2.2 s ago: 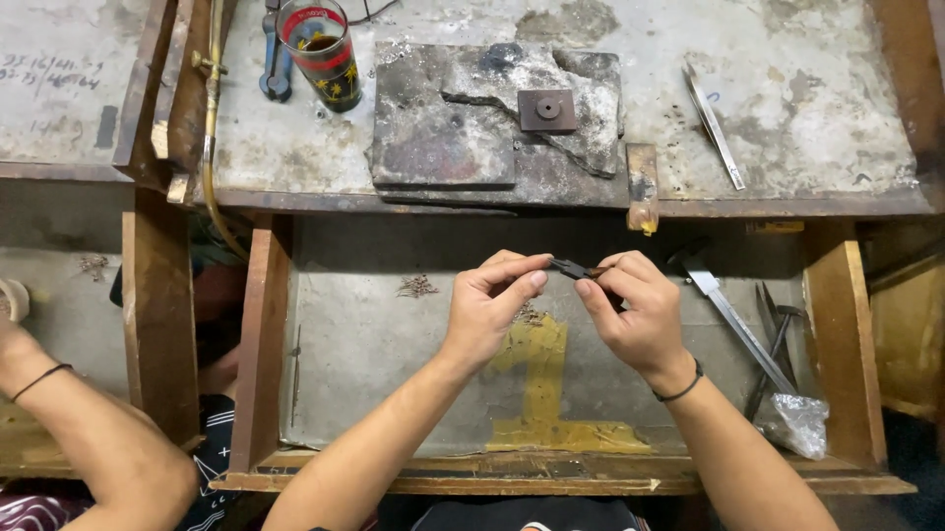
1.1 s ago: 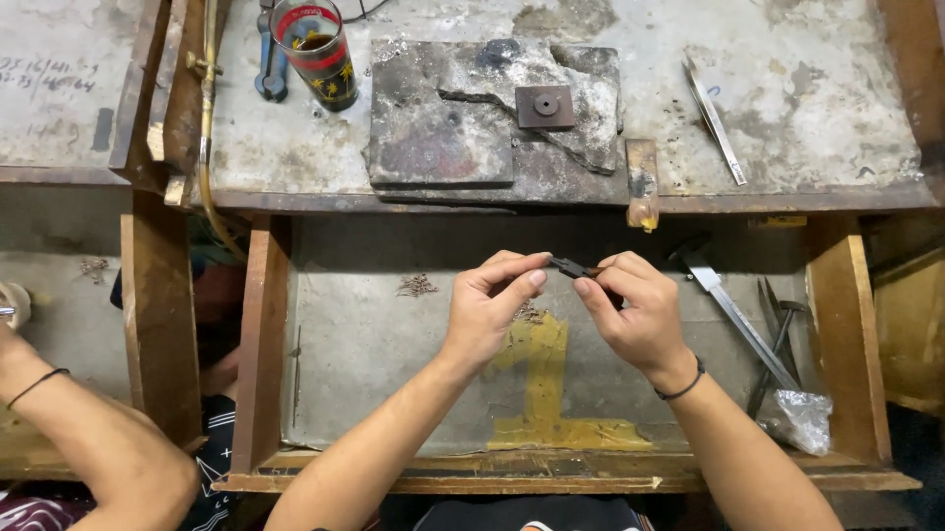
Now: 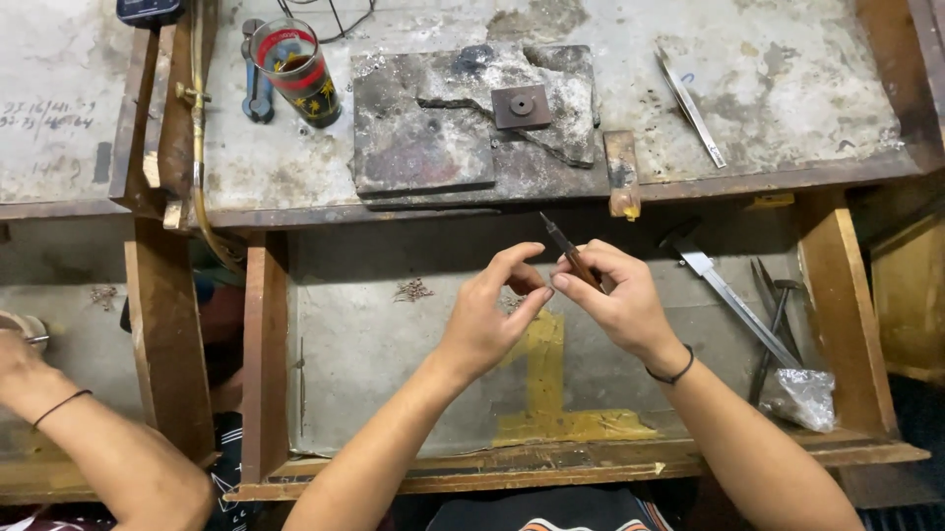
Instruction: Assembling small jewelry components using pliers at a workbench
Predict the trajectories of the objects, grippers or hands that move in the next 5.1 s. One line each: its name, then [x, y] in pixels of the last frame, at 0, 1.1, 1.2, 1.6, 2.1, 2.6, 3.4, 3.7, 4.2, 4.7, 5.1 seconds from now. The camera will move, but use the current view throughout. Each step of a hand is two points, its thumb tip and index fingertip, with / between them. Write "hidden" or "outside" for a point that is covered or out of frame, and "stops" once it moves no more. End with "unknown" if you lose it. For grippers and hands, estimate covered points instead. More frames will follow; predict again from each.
small dark pliers: [573, 257] [569, 266] [569, 267] [571, 248] [563, 253] [567, 254] [566, 254] [560, 259] [561, 270] stops
tiny copper wire piece: [551, 283] [529, 251] [529, 250] [551, 285] [551, 277] [545, 295] [541, 271] [541, 271] [532, 265] [521, 259] [523, 259]
left hand: [549, 293]/[544, 246] [528, 270]/[526, 243] [527, 271]/[525, 245] [545, 295]/[543, 252] [551, 300]/[549, 254] [547, 299]/[548, 289] [535, 274]/[537, 266] [534, 272]/[536, 262] [525, 270]/[525, 257] [519, 266]/[516, 252] [520, 268]/[516, 254]
right hand: [555, 280]/[557, 275] [563, 271]/[579, 285] [563, 272]/[579, 286] [553, 277]/[561, 277] [546, 276]/[557, 290] [547, 270]/[562, 290] [548, 270]/[554, 285] [538, 279]/[544, 288] [557, 277]/[549, 296] [553, 281]/[555, 304] [553, 282]/[558, 304]

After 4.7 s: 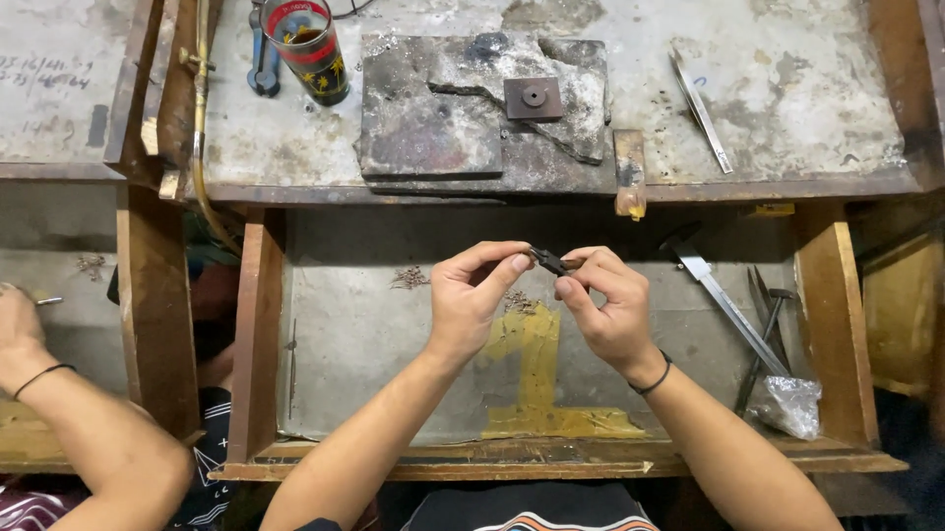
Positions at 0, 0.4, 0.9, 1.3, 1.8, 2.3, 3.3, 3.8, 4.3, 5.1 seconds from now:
small dark pliers: [561, 270] [563, 270] [549, 285] [556, 292] [555, 285] [561, 278] [559, 272] [557, 267] [553, 278] [573, 307]
tiny copper wire piece: [529, 251] [530, 251] [529, 252] [531, 256] [529, 252] [526, 249] [526, 246] [523, 243] [528, 250] [549, 286]
left hand: [526, 258]/[525, 244] [527, 260]/[524, 245] [528, 259]/[526, 242] [533, 262]/[534, 246] [529, 257]/[525, 239] [527, 260]/[522, 241] [526, 255]/[523, 239] [522, 250]/[519, 235] [530, 257]/[527, 242] [546, 289]/[554, 275]
right hand: [559, 275]/[559, 298] [559, 276]/[562, 299] [570, 285]/[571, 322] [573, 280]/[584, 320] [569, 277]/[584, 320] [561, 278]/[568, 313] [562, 268]/[563, 304] [556, 267]/[570, 303] [558, 270]/[551, 310] [578, 296]/[605, 335]

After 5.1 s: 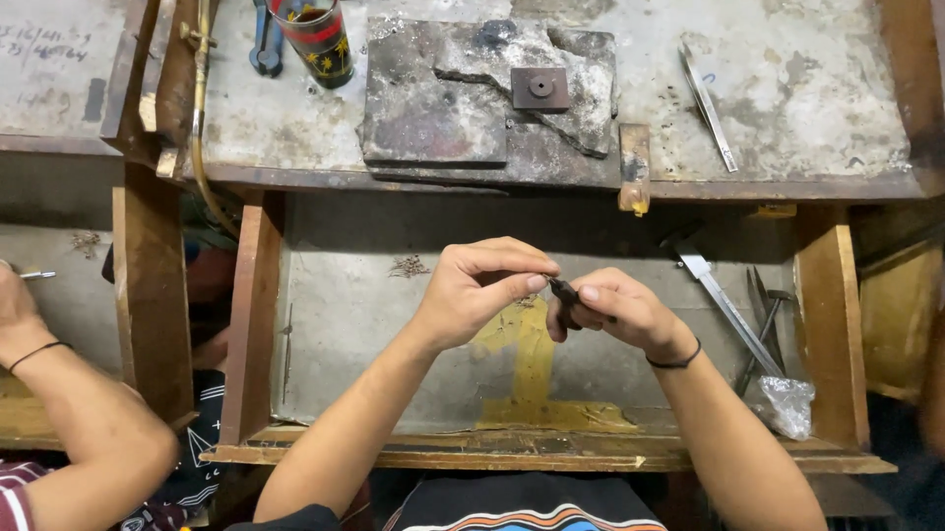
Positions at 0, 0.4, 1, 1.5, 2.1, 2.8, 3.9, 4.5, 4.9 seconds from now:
small dark pliers: [571, 299] [571, 319] [579, 328] [552, 267] [554, 268] [607, 228] stops
tiny copper wire piece: [548, 277] [546, 299] [546, 308] [527, 237] [533, 238] hidden hidden hidden hidden
left hand: [545, 280]/[554, 266] [545, 305]/[557, 289] [545, 314]/[558, 303] [527, 250]/[525, 238] [532, 247]/[533, 238] [419, 263]/[423, 266] [504, 303]/[501, 299] [515, 285]/[525, 276] [520, 289]/[530, 282]
right hand: [577, 288]/[602, 328] [578, 305]/[612, 334] [583, 311]/[619, 346] [565, 279]/[549, 304] [560, 273]/[556, 314] [620, 231]/[607, 276] [608, 239]/[603, 278] stops

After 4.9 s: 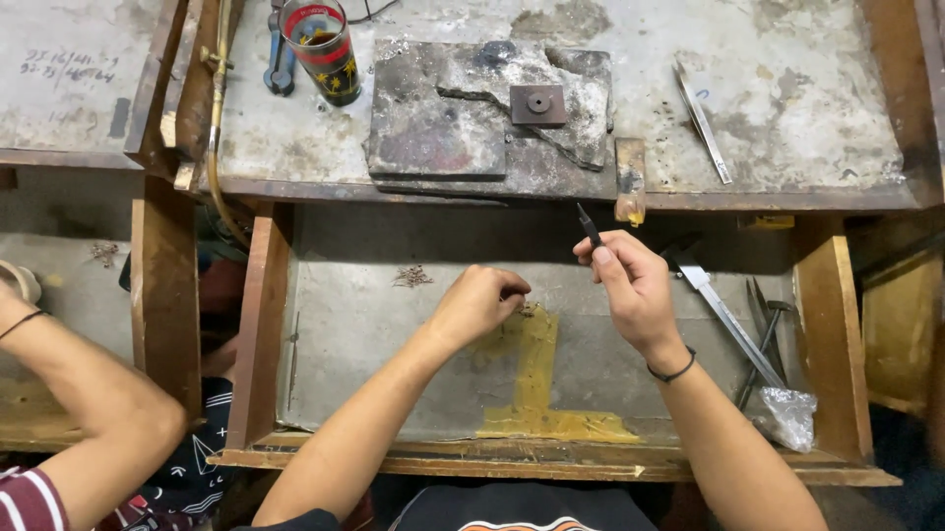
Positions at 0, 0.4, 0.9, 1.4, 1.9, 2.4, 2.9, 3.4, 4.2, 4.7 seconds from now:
small dark pliers: [595, 239] [573, 260] [562, 266] [562, 268] [562, 269] [571, 260] [572, 263] stops
tiny copper wire piece: [524, 298] [519, 236] [525, 241] [525, 245] [525, 247] [515, 243] [536, 246] stops
left hand: [520, 297]/[529, 290] [517, 250]/[516, 237] [518, 252]/[519, 240] [522, 256]/[523, 244] [521, 255]/[520, 243] [517, 251]/[512, 233] [527, 265]/[531, 239] [528, 265]/[532, 239] [536, 276]/[538, 245] [534, 276]/[535, 244]
right hand: [603, 247]/[599, 287] [575, 259]/[584, 292] [557, 269]/[570, 288] [555, 270]/[570, 288] [554, 271]/[569, 289] [565, 263]/[580, 283] [565, 265]/[580, 286] stops

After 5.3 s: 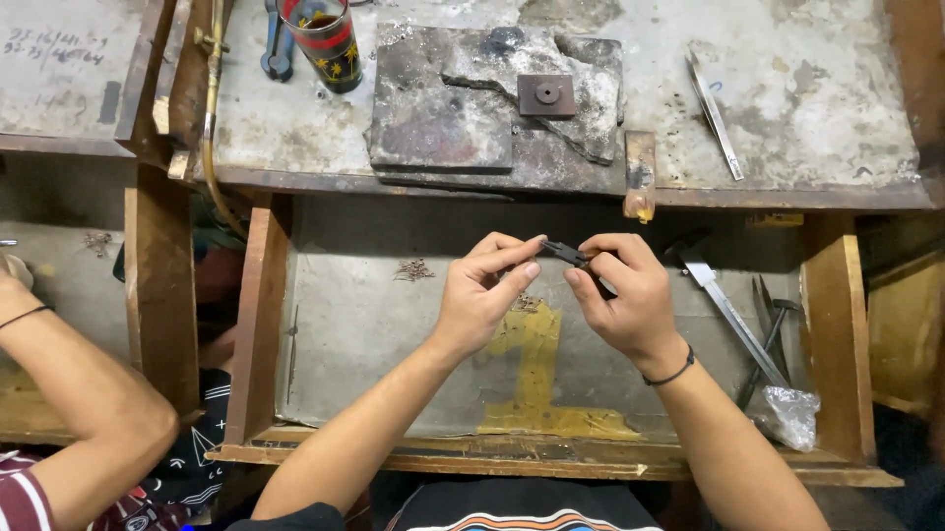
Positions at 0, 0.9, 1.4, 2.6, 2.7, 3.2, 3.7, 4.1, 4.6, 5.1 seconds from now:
right hand: [570, 263]/[587, 281] [570, 266]/[590, 286] [566, 276]/[584, 294] [577, 274]/[592, 292] [575, 277]/[591, 295] [571, 278]/[587, 298] stops

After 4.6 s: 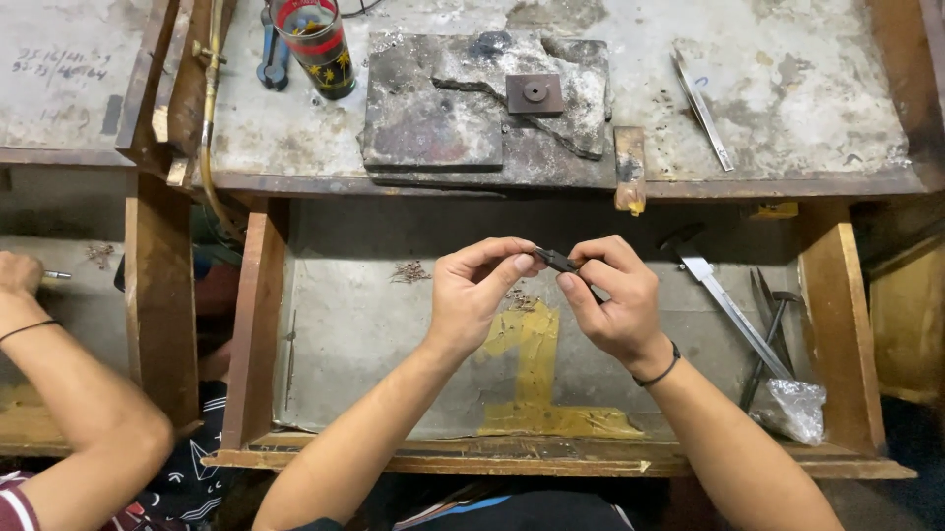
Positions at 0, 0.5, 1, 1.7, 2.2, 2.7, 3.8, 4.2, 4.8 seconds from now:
small dark pliers: [570, 267] [569, 268] [568, 266] [571, 267] [571, 265] [557, 277] [550, 274] [553, 271] [557, 280]
tiny copper wire piece: [533, 251] [534, 251] [533, 251] [529, 246] [530, 245] [527, 245] [516, 241] [516, 242] [522, 247]
right hand: [563, 270]/[578, 295] [563, 270]/[574, 296] [561, 268]/[575, 294] [564, 268]/[579, 295] [563, 264]/[579, 291] [565, 277]/[580, 317] [566, 275]/[568, 317] [554, 272]/[548, 300] [571, 275]/[586, 318]

